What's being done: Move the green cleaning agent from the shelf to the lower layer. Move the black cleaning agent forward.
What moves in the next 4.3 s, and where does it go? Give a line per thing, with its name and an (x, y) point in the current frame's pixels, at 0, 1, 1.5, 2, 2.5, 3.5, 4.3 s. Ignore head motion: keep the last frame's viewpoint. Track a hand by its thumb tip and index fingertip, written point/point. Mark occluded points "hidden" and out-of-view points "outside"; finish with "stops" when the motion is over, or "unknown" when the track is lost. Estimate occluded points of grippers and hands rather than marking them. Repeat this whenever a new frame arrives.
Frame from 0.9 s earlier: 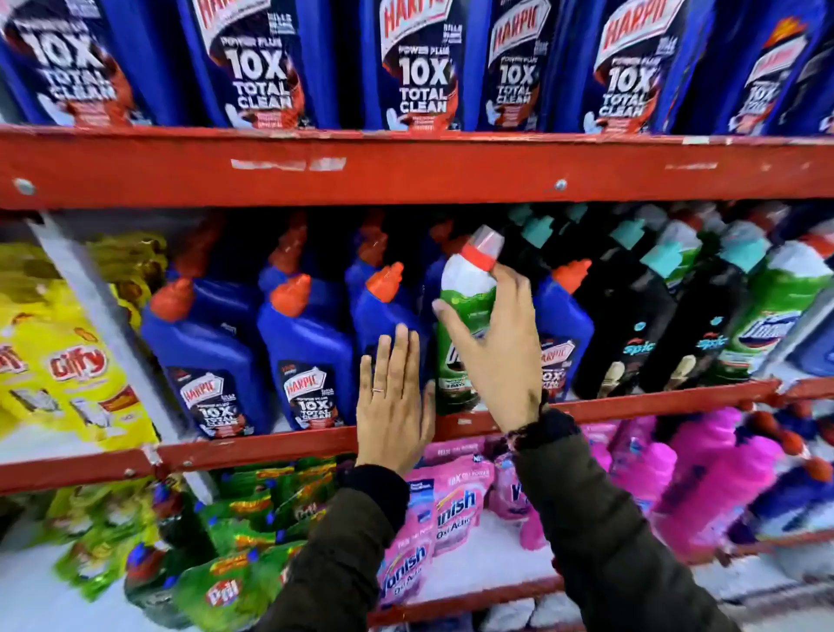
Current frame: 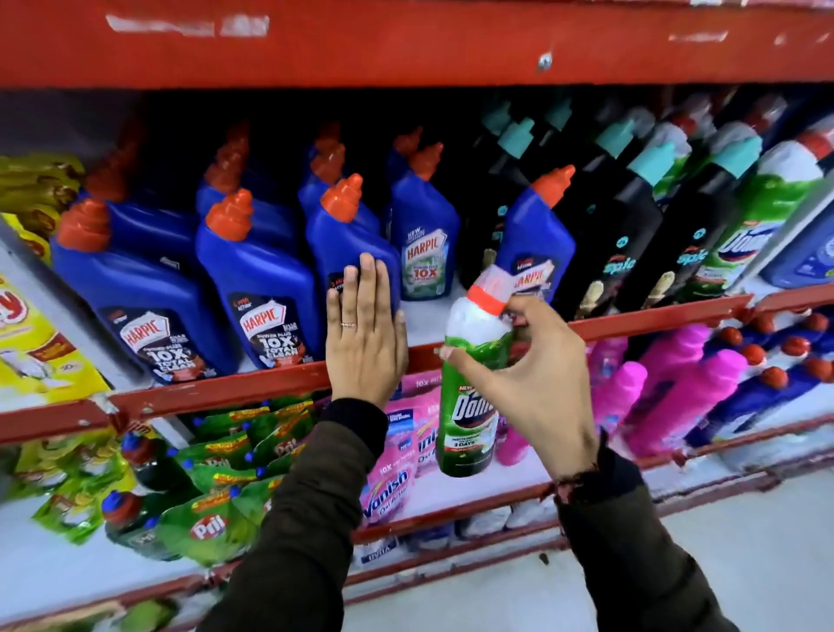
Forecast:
green Domex bottle with red cap: (472, 378) (464, 456) stops
blue Harpic bottle with orange cap: (533, 250) (533, 250) (506, 253) (449, 265) (455, 270) stops
black Spic bottle with teal cap: (685, 235) (685, 235) (685, 235) (685, 235) (685, 235) (629, 232) (534, 256)
right hand: (448, 347)/(491, 311) (482, 339)/(519, 305) (484, 219)/(509, 216) (416, 238)/(459, 207) (659, 147)/(711, 123) (641, 163)/(698, 149) (519, 220)/(586, 175)

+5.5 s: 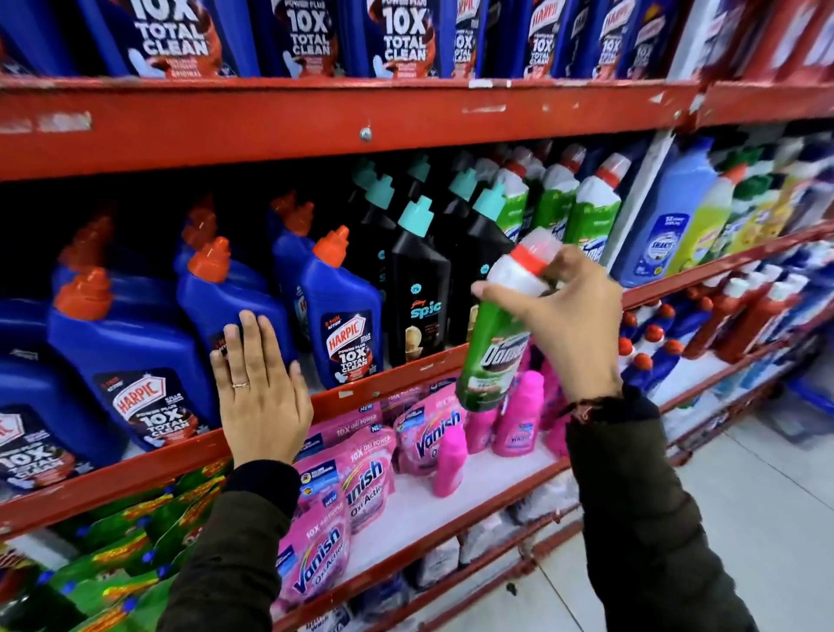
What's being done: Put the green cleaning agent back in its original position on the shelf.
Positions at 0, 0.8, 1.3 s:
green Domex bottle with red cap: (503, 328) (534, 250) (533, 230)
right hand: (478, 283)/(520, 262) (515, 212)/(562, 201) (518, 241)/(551, 216)

